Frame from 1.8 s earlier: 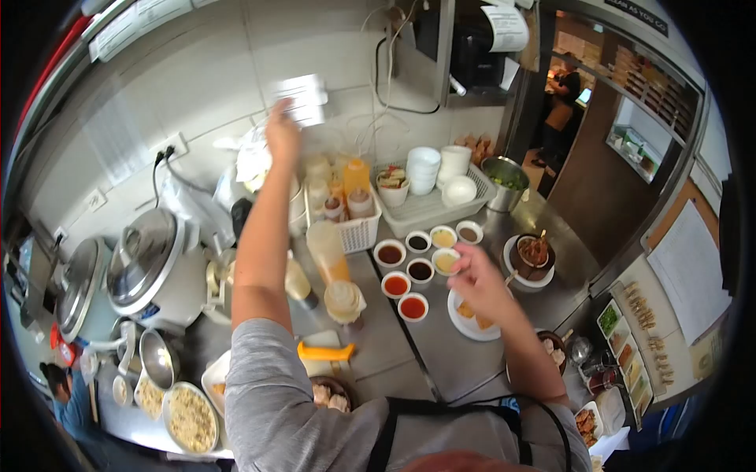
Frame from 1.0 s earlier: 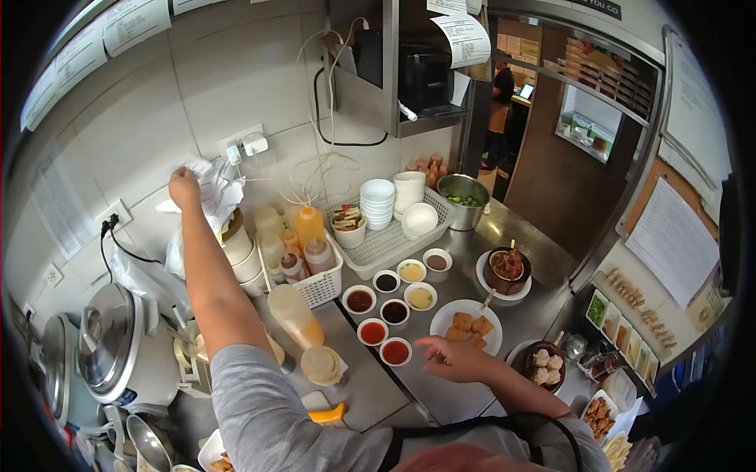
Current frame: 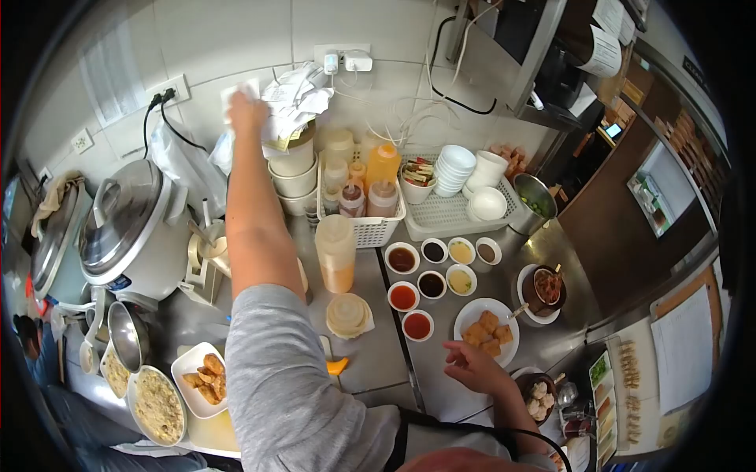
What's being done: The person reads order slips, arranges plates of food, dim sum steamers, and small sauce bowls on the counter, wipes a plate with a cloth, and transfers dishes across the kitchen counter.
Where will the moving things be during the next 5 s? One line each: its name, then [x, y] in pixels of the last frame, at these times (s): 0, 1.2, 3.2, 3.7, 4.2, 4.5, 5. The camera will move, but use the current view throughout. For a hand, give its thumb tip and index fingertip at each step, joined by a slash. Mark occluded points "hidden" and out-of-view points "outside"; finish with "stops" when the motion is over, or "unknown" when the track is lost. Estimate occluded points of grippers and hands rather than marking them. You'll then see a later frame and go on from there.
white paper order slip: [240, 97] [323, 71] hidden hidden hidden hidden hidden
left hand: [259, 97]/[249, 95] [319, 76]/[309, 62] unknown
right hand: [446, 372]/[447, 348] [458, 398]/[457, 374] unknown

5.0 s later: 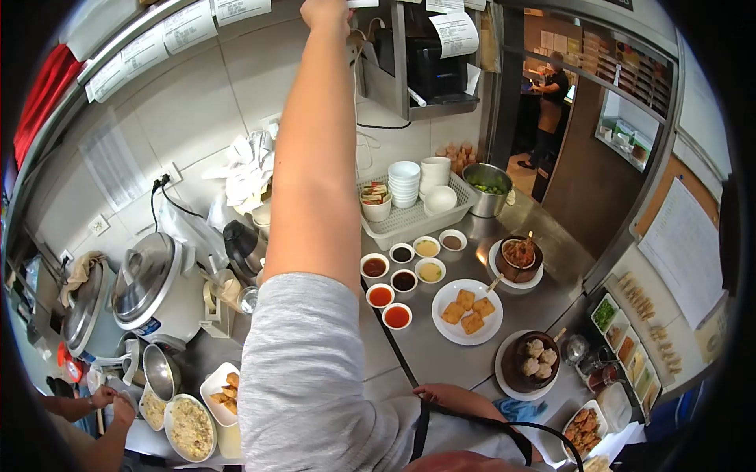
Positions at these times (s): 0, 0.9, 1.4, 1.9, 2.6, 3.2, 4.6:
white paper order slip: [360, 2] [269, 8] [280, 5] [296, 7] [447, 293] [439, 366] [310, 60]
left hand: outside outside/[288, 1] outside/[299, 2] [277, 7]/[274, 12] [436, 325]/[431, 329] [430, 383]/[427, 389] [303, 70]/[298, 63]
right hand: [423, 407]/[416, 393] [419, 406]/[412, 394] [420, 406]/[413, 393] [419, 405]/[412, 391] [470, 349]/[480, 325] [455, 390]/[448, 379] [470, 385]/[475, 370]

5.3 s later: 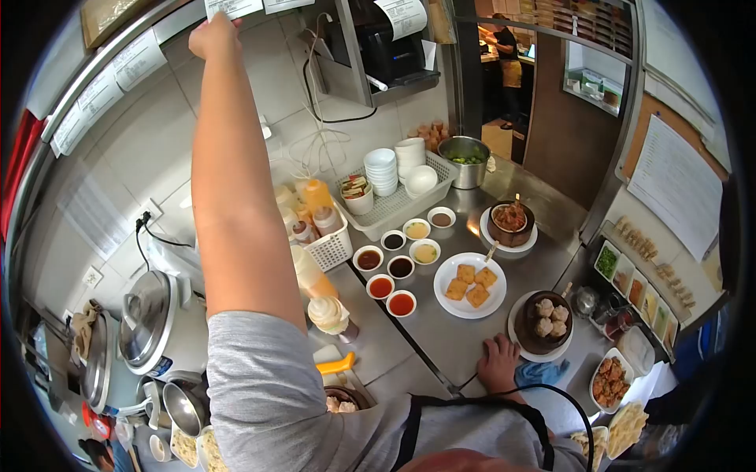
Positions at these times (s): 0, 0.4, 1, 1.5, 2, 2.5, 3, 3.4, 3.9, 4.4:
wooden clothespin: hidden hidden hidden hidden hidden hidden hidden hidden [256, 384] [245, 397]
left hand: [222, 17]/[216, 20] [213, 46]/[223, 60] [469, 219]/[480, 232] [467, 345]/[464, 345] [472, 357]/[469, 355] [472, 357]/[469, 355] [471, 358]/[467, 355] [378, 402]/[372, 394] [252, 443]/[257, 441] [250, 440]/[247, 431]
right hand: [488, 357]/[489, 344] [488, 359]/[489, 345] [504, 323]/[504, 309] [619, 243]/[618, 240] [658, 235]/[655, 230] [653, 235]/[651, 232] [651, 240]/[651, 237] [636, 191]/[636, 176] [253, 375]/[255, 370] [246, 393]/[254, 382]

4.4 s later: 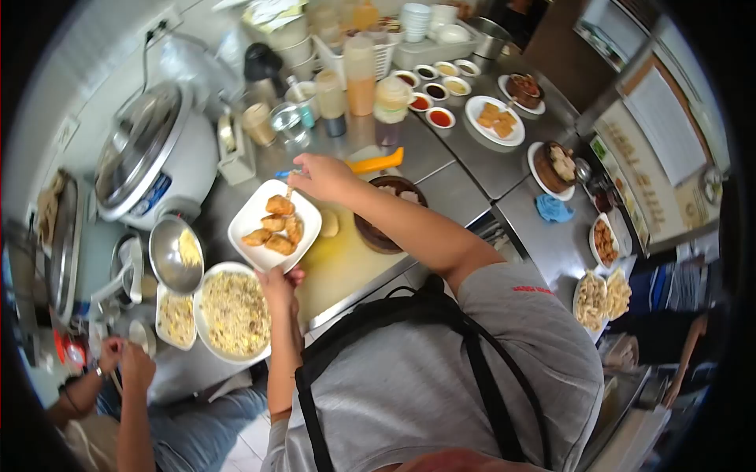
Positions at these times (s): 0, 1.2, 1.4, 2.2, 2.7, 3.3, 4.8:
white square dish of fried pieces: [274, 227] [562, 115] [567, 120] [557, 111] stops
wooden clothespin: [291, 186] [581, 111] [582, 111] [567, 100] stops
steamer of braised meat on a white plate: [523, 92] [523, 92] [523, 92] [519, 73] stops
small white bowl of reddish-brown sauce: [405, 80] [405, 80] [405, 80] [405, 80] [405, 80] [405, 80] [505, 79]
left hand: [280, 265]/[273, 255] [558, 122]/[551, 121] [531, 113]/[529, 117] [519, 88]/[518, 95] [512, 70]/[507, 74] [461, 97]/[443, 78] [514, 88]/[494, 68]
right hand: [296, 179]/[303, 167] [570, 127]/[568, 131] [576, 132]/[577, 136] [567, 125]/[564, 126] [588, 126]/[588, 132] [585, 174]/[584, 176] [585, 173]/[585, 172]

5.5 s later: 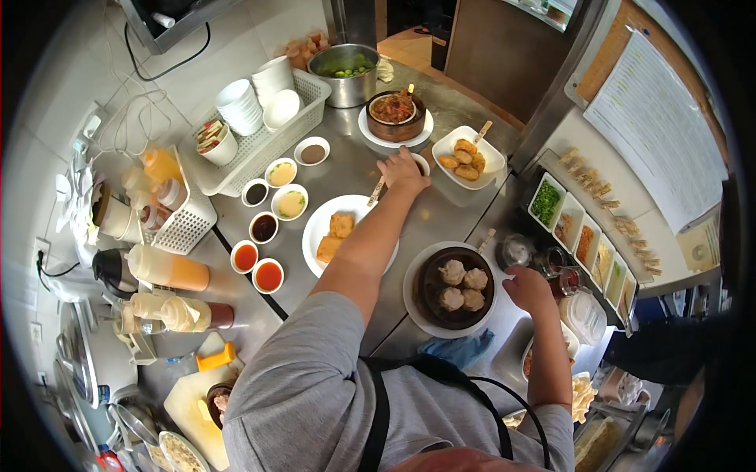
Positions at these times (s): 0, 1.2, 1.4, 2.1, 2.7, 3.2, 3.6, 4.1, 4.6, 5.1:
left hand: [431, 183]/[399, 147] [89, 47]/[94, 37] unknown
right hand: [508, 283]/[511, 273] [344, 340]/[352, 342] [349, 335]/[352, 336] [354, 331]/[355, 332] [355, 329]/[357, 329] [355, 328]/[358, 330] [359, 321]/[362, 324] [356, 328]/[358, 326] [354, 326]/[358, 321] [348, 331]/[351, 327]

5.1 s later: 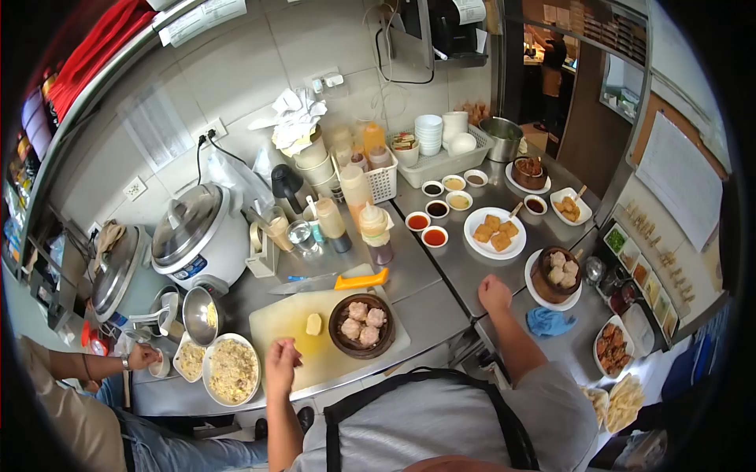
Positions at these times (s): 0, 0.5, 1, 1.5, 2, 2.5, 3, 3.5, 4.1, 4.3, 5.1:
white paper order slip: hidden outside outside outside [466, 188] [477, 278] [477, 275] [459, 166] outside hidden hidden
left hand: [290, 342]/[294, 342] [390, 190]/[392, 185] [327, 44]/[320, 44] outside [453, 205]/[450, 203] [467, 289]/[461, 273] [469, 297]/[468, 282] [431, 184]/[437, 175] outside [298, 8]/[291, 12] [234, 440]/[233, 433]
right hand: [485, 285]/[486, 284] [485, 287]/[486, 287] [486, 284]/[487, 285] [487, 283]/[488, 283] [492, 259]/[492, 250] [488, 288]/[493, 274] [485, 289]/[481, 284] [497, 287]/[501, 274] stops

